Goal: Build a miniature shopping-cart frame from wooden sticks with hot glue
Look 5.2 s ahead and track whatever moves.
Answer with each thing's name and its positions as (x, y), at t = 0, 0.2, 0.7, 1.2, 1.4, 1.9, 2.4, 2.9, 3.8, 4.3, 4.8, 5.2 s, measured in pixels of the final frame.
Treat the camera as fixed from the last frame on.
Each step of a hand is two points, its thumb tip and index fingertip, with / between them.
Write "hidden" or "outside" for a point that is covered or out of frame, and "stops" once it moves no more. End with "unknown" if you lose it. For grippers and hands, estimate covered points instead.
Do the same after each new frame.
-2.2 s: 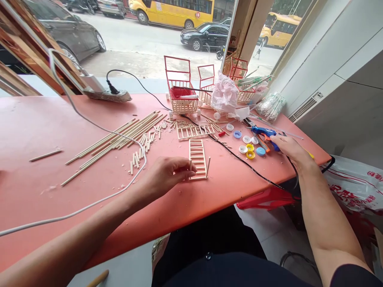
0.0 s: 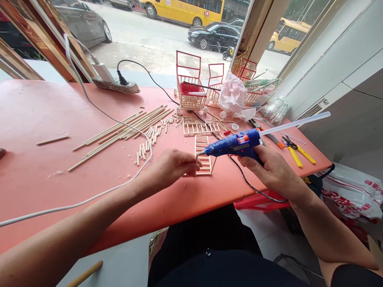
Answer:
blue hot glue gun: (237, 144) (237, 145) (237, 144) (238, 145) (240, 146) (237, 143) (241, 146) (249, 135) (275, 137) stops
right hand: (239, 156)/(239, 159) (239, 156)/(240, 159) (240, 157)/(238, 157) (241, 158)/(242, 160) (241, 159)/(243, 162) (241, 155)/(241, 159) (243, 160)/(244, 161) (249, 149)/(246, 150) (274, 133)/(272, 147) (238, 124)/(234, 128) (198, 132)/(198, 131) (202, 127)/(201, 129)

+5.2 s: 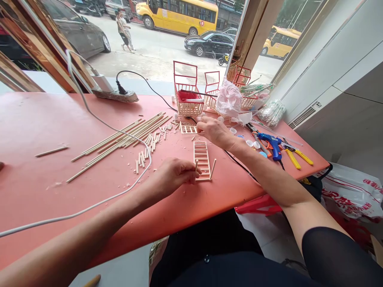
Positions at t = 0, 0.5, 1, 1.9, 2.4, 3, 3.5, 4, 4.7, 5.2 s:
ladder-shaped wooden stick panel: (195, 128) (207, 127) (199, 135) (205, 128) (219, 124) (208, 135) (206, 136) stops
left hand: (198, 173)/(196, 182) (187, 167)/(195, 166) (174, 130)/(176, 132) (191, 153)/(197, 156) (204, 167)/(197, 152) (202, 168)/(199, 167) stops
right hand: (200, 132)/(199, 135) (219, 132)/(219, 137) (215, 139)/(211, 142) (216, 135)/(219, 153) (221, 136)/(226, 149) (212, 145)/(217, 154) (210, 146)/(217, 156) (209, 147)/(216, 157) (208, 148)/(213, 155) (207, 149)/(215, 157)

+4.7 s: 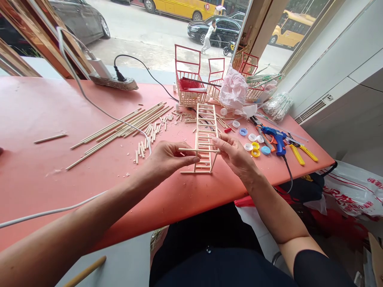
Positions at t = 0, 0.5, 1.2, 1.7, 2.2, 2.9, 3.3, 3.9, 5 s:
left hand: (201, 159)/(200, 160) (202, 159)/(200, 160) (182, 155)/(191, 142) (201, 146)/(192, 155) (200, 148)/(189, 161) (200, 147)/(187, 164) (196, 156)/(198, 150) (204, 163)/(203, 159) (200, 163)/(198, 163)

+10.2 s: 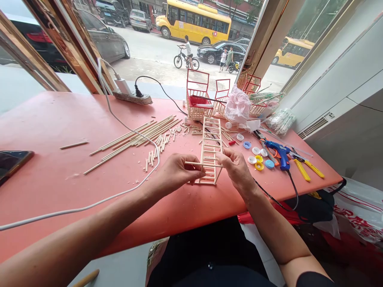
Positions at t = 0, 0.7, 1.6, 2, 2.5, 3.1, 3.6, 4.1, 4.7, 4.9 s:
right hand: (215, 154)/(224, 164) (215, 154)/(226, 163) (215, 156)/(225, 165) (215, 156)/(222, 164) (216, 155)/(224, 165) (217, 152)/(224, 166) (212, 155)/(215, 164) (212, 155)/(212, 162) stops

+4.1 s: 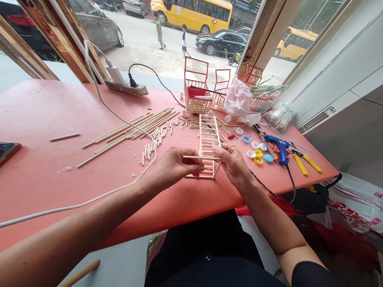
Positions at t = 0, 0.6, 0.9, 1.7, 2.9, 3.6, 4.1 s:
right hand: (212, 148)/(211, 155) (212, 147)/(209, 154) (212, 147)/(210, 154) (213, 147)/(215, 157) (212, 148)/(215, 157) (212, 147)/(219, 158) (212, 148)/(220, 157)

